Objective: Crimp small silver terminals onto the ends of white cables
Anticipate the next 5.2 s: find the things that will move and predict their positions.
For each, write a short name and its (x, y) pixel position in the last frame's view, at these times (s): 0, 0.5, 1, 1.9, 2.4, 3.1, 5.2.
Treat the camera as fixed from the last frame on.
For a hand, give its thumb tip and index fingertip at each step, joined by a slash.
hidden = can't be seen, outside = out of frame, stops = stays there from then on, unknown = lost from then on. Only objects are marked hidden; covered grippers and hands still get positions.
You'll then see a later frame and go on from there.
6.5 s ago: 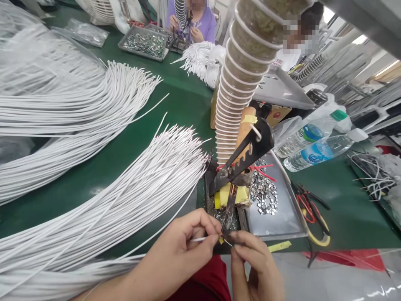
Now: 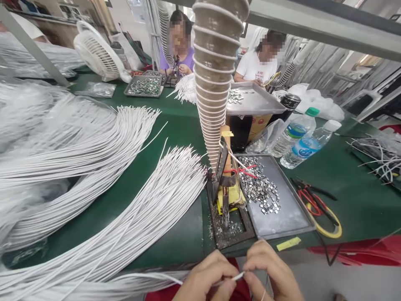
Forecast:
white cable: (169, 278) (179, 263) (212, 253) (207, 250) (205, 243) (203, 246) hidden
small silver terminal: hidden hidden (261, 207) (231, 243) (232, 238) (230, 242) hidden
right hand: (247, 274)/(245, 273) (242, 282)/(236, 279) (264, 209)/(264, 208) (237, 249)/(233, 246) (241, 242)/(239, 247) (235, 246)/(233, 250) unknown

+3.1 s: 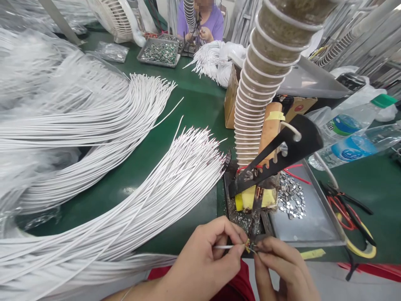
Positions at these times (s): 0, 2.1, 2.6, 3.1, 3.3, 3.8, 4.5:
white cable: hidden (251, 290) (247, 281) (245, 276) (225, 263) (222, 254) (226, 247)
small silver terminal: hidden hidden hidden hidden (285, 207) (273, 241) (255, 243)
left hand: (246, 245)/(241, 248) (240, 289)/(255, 281) unknown

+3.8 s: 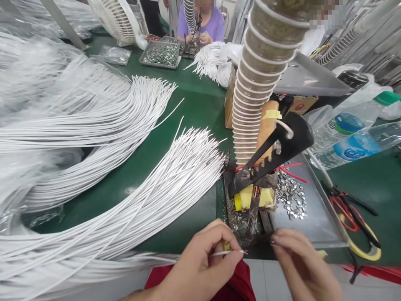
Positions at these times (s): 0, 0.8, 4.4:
small silver terminal: (273, 242) (253, 243) hidden
left hand: (239, 252)/(238, 260) (249, 248)/(237, 250) (242, 265)/(246, 276)
right hand: (278, 247)/(273, 243) (264, 253)/(261, 258) (294, 212)/(291, 211)

